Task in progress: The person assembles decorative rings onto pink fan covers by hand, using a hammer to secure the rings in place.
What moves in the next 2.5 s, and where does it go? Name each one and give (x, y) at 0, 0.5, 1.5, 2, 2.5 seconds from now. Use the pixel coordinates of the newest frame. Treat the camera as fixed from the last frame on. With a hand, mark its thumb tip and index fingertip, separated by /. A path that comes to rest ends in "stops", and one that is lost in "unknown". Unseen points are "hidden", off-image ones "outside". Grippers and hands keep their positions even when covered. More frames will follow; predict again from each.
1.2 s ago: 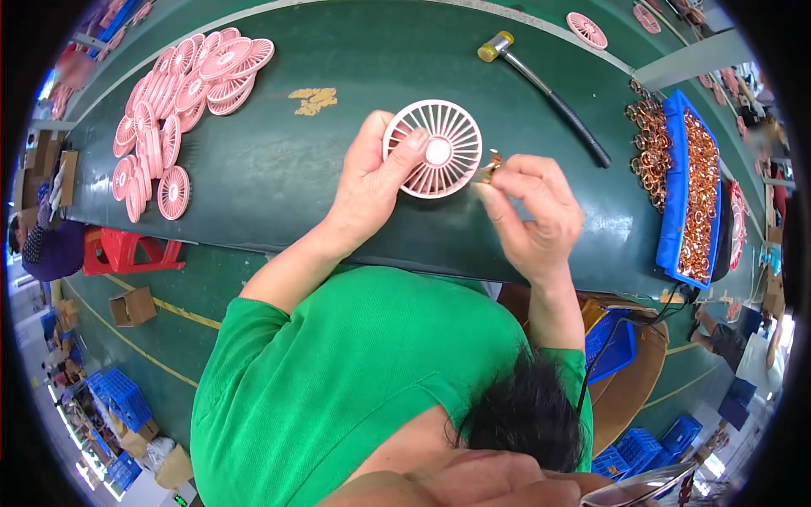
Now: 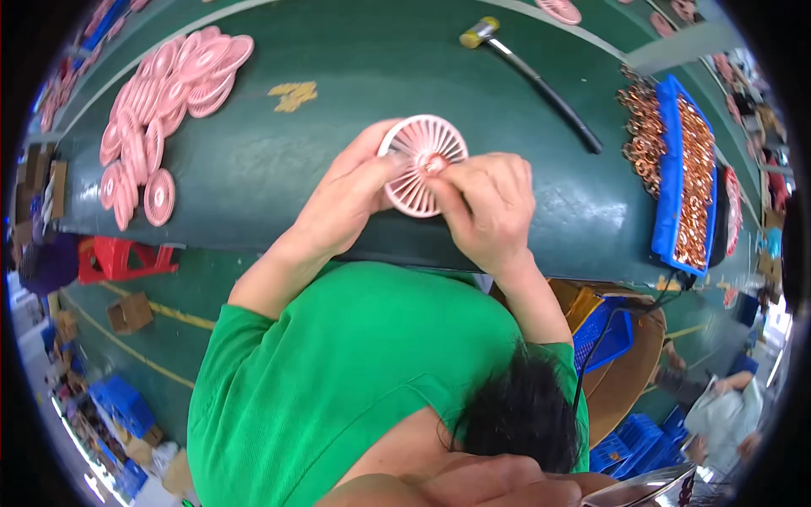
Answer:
pink fan cover: (423, 165) (428, 157) (425, 132) (443, 140) (443, 140)
copper decorative ring: hidden hidden hidden (622, 148) (597, 137)
left hand: (401, 153)/(419, 129) (407, 156)/(420, 124) (423, 145)/(431, 108) (326, 83)/(304, 49) (220, 68)/(202, 53)
right hand: (433, 182)/(447, 178) (422, 166)/(440, 172) (602, 127)/(616, 129) (631, 138)/(633, 145) (593, 148)/(599, 145)

